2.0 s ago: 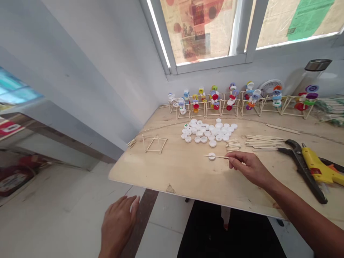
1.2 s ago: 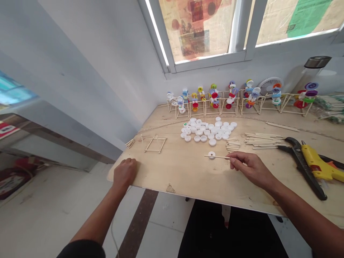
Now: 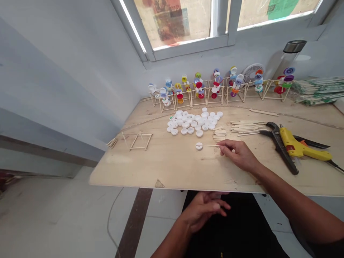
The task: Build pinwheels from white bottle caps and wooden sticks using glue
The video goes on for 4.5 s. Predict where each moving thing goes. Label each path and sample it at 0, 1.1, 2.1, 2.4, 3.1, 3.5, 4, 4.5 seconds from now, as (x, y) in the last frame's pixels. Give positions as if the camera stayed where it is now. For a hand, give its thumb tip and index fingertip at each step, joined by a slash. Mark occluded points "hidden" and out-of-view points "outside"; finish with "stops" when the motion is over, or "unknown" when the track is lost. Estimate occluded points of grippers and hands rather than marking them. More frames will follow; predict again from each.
right hand: (221, 148)/(216, 149) (224, 146)/(218, 145) (225, 145)/(221, 145) (227, 145)/(222, 144) (258, 130)/(254, 131) (246, 130)/(242, 131) (224, 141)/(223, 143) (222, 141)/(222, 143)

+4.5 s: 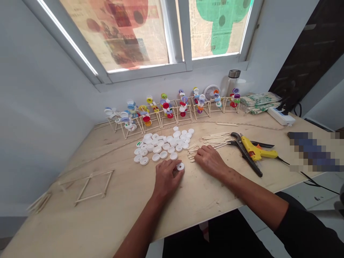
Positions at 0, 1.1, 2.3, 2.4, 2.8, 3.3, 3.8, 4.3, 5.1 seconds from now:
yellow hot glue gun: (253, 149) (253, 149) (256, 145) (257, 138) (209, 132) (200, 135) (208, 131) (210, 130) (199, 135)
short wooden stick: (199, 164) (199, 164) (199, 164) (199, 164) (199, 164) (199, 164) (199, 164) (191, 158) (178, 148)
left hand: (182, 170)/(182, 164) (183, 173)/(185, 167) (183, 173)/(185, 167) (183, 173)/(185, 167) (183, 172)/(184, 166) (174, 166)/(177, 164) (197, 163)/(197, 168) (192, 159)/(193, 163) (181, 150)/(180, 145)
right hand: (198, 159)/(199, 161) (224, 157)/(220, 156) (258, 152)/(256, 144) (256, 146)/(255, 140) (208, 138)/(208, 133) (197, 141)/(196, 140) (202, 137)/(202, 137) (204, 137)/(202, 137) (196, 143)/(195, 145)

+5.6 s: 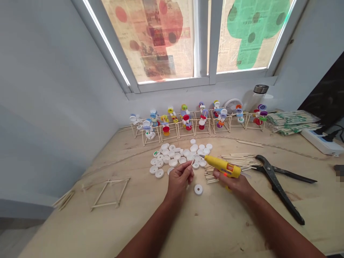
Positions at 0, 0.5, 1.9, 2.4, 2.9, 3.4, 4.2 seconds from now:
yellow hot glue gun: (223, 166) (216, 176) (215, 176) (211, 175) (210, 174) (210, 174) (214, 176)
right hand: (214, 172)/(216, 174) (210, 180)/(213, 182) (210, 179)/(215, 182) (210, 180)/(215, 181) (209, 183)/(213, 179) (210, 183)/(214, 180) (211, 179)/(214, 182)

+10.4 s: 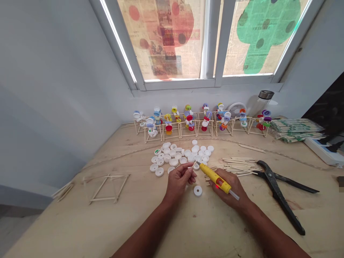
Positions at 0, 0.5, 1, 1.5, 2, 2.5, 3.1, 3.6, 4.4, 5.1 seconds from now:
short wooden stick: (193, 165) (194, 165) (193, 163) (192, 163) (185, 161) (184, 161) (182, 158) (181, 160) (178, 160) (191, 165)
left hand: (194, 169)/(195, 165) (194, 169)/(195, 165) (193, 168)/(193, 164) (192, 168)/(193, 163) (186, 166)/(187, 158) (184, 168)/(186, 159) (182, 167)/(183, 158) (181, 167)/(182, 159) (178, 167)/(178, 158) (190, 170)/(191, 164)

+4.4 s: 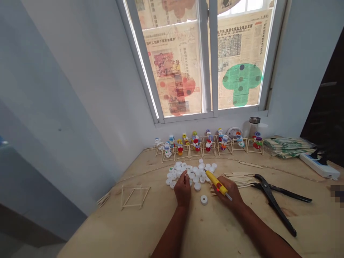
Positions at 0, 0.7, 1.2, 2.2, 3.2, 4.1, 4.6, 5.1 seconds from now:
short wooden stick: (187, 171) (196, 173) stops
left hand: (187, 176)/(187, 170) (195, 176)/(196, 173) (194, 178)/(195, 176) stops
right hand: (214, 187)/(218, 189) (212, 187)/(215, 189) (209, 190)/(212, 191) (209, 191)/(212, 192) (209, 189)/(213, 192) stops

